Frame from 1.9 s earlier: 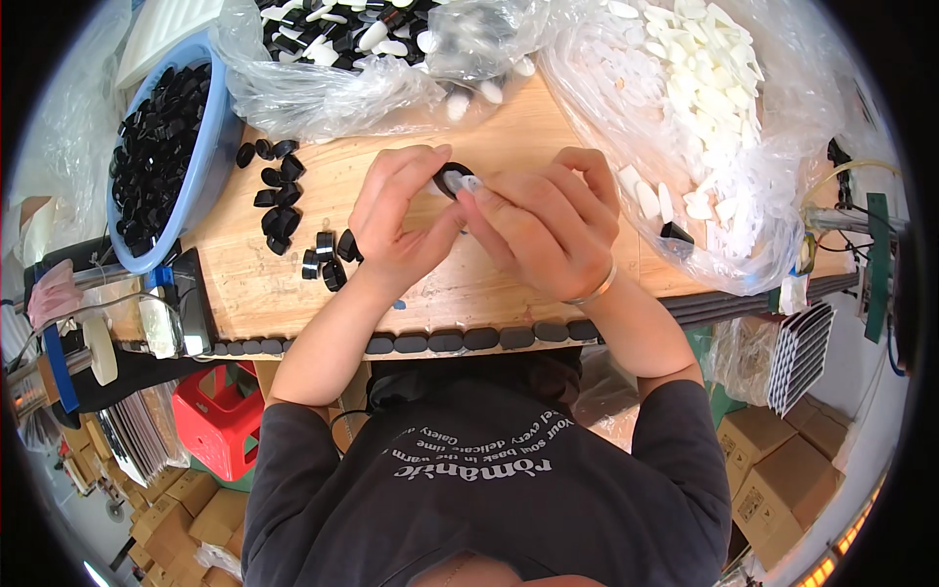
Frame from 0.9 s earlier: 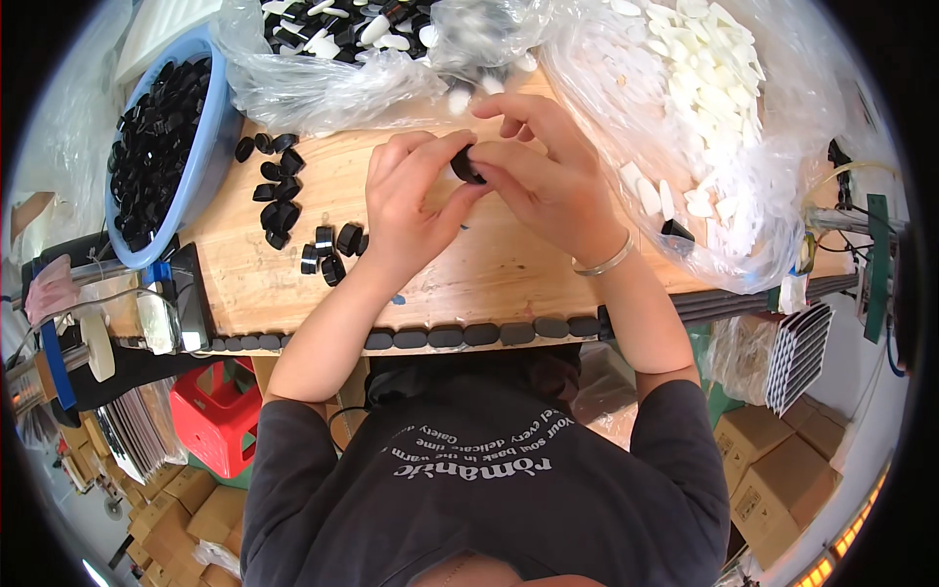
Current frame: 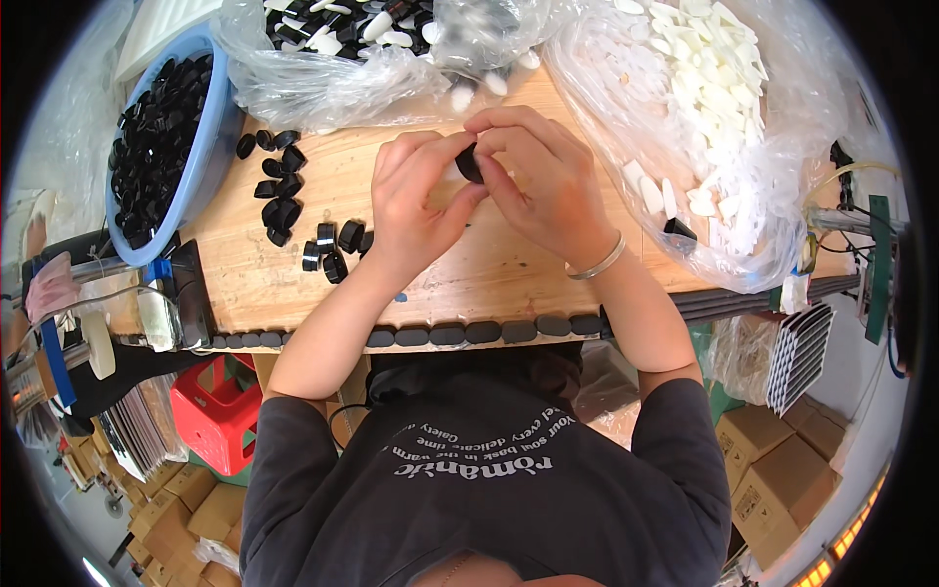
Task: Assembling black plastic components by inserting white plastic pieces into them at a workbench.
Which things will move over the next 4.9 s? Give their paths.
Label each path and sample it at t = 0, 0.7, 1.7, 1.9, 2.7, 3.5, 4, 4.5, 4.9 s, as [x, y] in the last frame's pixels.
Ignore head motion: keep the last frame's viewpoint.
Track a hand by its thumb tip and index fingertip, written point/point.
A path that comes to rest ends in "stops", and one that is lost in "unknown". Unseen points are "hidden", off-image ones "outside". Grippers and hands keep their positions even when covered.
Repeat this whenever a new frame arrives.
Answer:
black oval plastic ring: [469, 164] [444, 150] [462, 164] [468, 168] [453, 172] [446, 168] [455, 177] [448, 182] [458, 171]
white plastic insert: hidden [444, 150] [455, 169] [457, 174] [439, 187] [446, 171] [451, 179] [448, 181] [454, 172]
small translucent plastic piece: hidden [507, 181] [503, 140] [504, 141] [464, 174] [459, 175] [453, 191] [460, 182] [479, 160]
left hand: [475, 187]/[467, 140] [464, 175]/[437, 121] [488, 183]/[458, 149] [494, 188]/[466, 154] [475, 185]/[446, 153] [460, 181]/[434, 147] [458, 185]/[437, 152] [470, 190]/[436, 153] [481, 189]/[445, 145]
right hand: [487, 153]/[486, 143] [509, 185]/[510, 170] [498, 153]/[518, 139] [490, 153]/[513, 143] [465, 181]/[491, 184] [465, 186]/[481, 180] [476, 208]/[470, 199] [472, 196]/[478, 185] [502, 164]/[512, 155]

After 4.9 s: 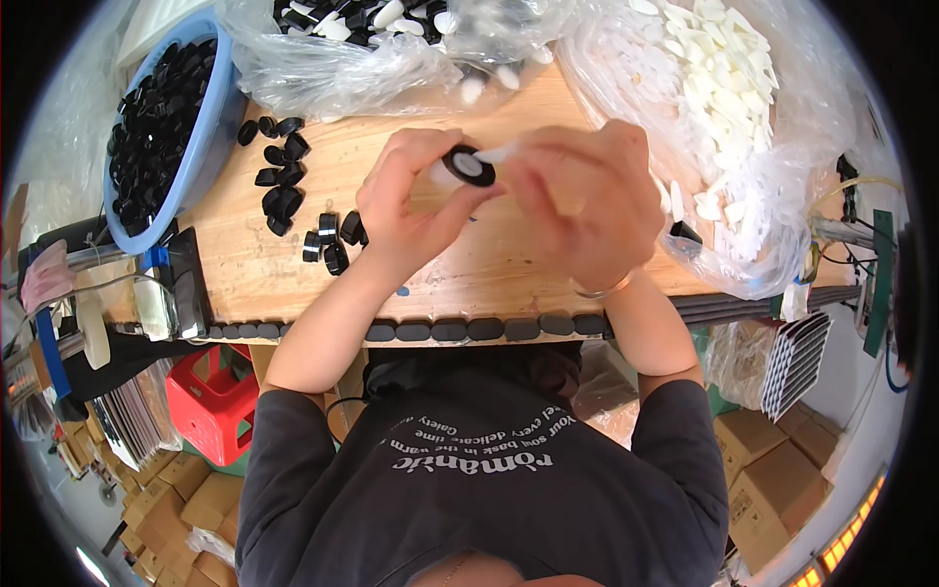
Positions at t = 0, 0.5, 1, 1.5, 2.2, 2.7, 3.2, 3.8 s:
black oval plastic ring: [469, 164] [477, 151] [490, 145] [487, 149] [475, 144] [475, 167] [477, 164] [478, 152]
white plastic insert: [465, 164] [477, 151] [495, 145] [487, 147] [475, 144] [455, 173] [457, 171] [455, 156]
left hand: [491, 184]/[458, 137] [478, 165]/[470, 123] [465, 153]/[467, 143] [460, 163]/[459, 124] [470, 166]/[464, 127] [475, 180]/[474, 149] [474, 186]/[475, 148] [476, 170]/[477, 133]
right hand: [517, 159]/[529, 150] [477, 168]/[479, 134] [481, 168]/[477, 123] [478, 164]/[486, 126] [498, 160]/[491, 115] [505, 167]/[500, 164] [496, 167]/[501, 156] [501, 145]/[507, 141]

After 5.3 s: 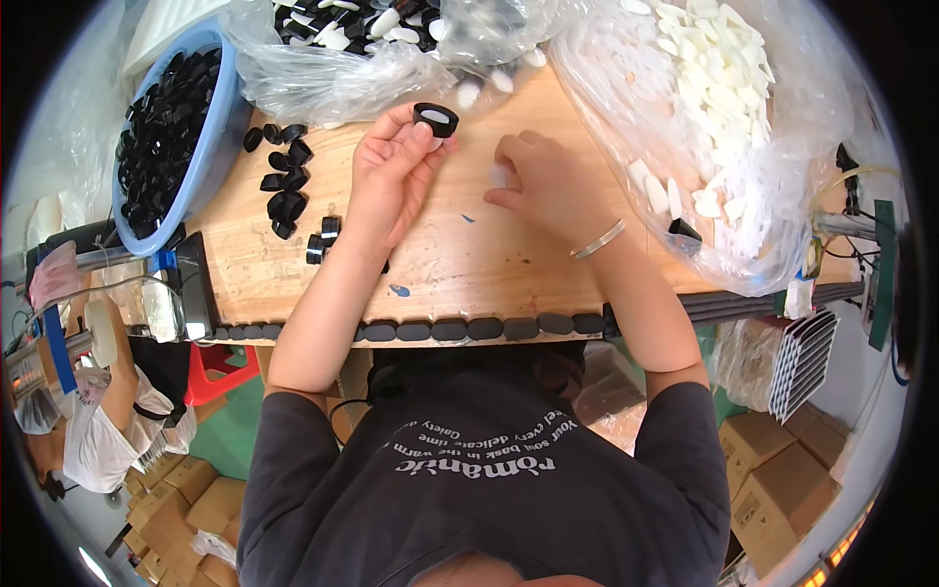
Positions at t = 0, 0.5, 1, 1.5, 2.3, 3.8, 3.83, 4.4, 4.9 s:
black oval plastic ring: [434, 119] [463, 132] [477, 149] [462, 146] [460, 147] [470, 168] [470, 168] [477, 145] [473, 146]
white plastic insert: [434, 117] [460, 132] [463, 151] [446, 154] [455, 147] [471, 171] [472, 171] [477, 145] [472, 147]
small translucent plastic piece: [499, 178] [523, 119] [493, 137] [470, 145] [473, 152] hidden hidden hidden hidden
left hand: [421, 132]/[425, 108] [451, 148]/[449, 117] [473, 170]/[468, 127] [466, 168]/[459, 127] [458, 168]/[449, 128] [462, 184]/[473, 148] [463, 185]/[475, 149] [461, 155]/[474, 119] [467, 159]/[470, 115]
right hand: [500, 184]/[513, 166] [521, 119]/[529, 110] [499, 146]/[508, 135] [490, 153]/[493, 144] [490, 161]/[489, 156] [486, 171]/[477, 147] [486, 173]/[477, 147] [484, 148]/[493, 146] [486, 148]/[486, 134]

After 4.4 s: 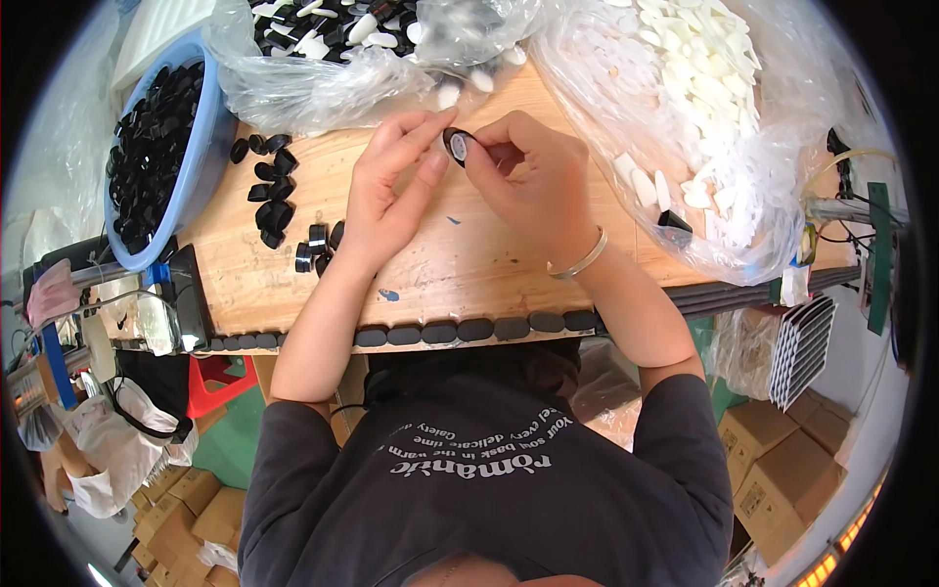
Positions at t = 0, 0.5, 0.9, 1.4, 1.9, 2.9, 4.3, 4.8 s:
left hand: [442, 158]/[454, 120] [449, 161]/[449, 117] [449, 165]/[456, 123] [453, 166]/[457, 116] [454, 172]/[462, 117] [456, 164]/[444, 113] [453, 169]/[451, 123] [457, 176]/[452, 124]
right hand: [465, 149]/[474, 147] [467, 149]/[467, 135] [472, 152]/[466, 137] [469, 152]/[462, 134] stops

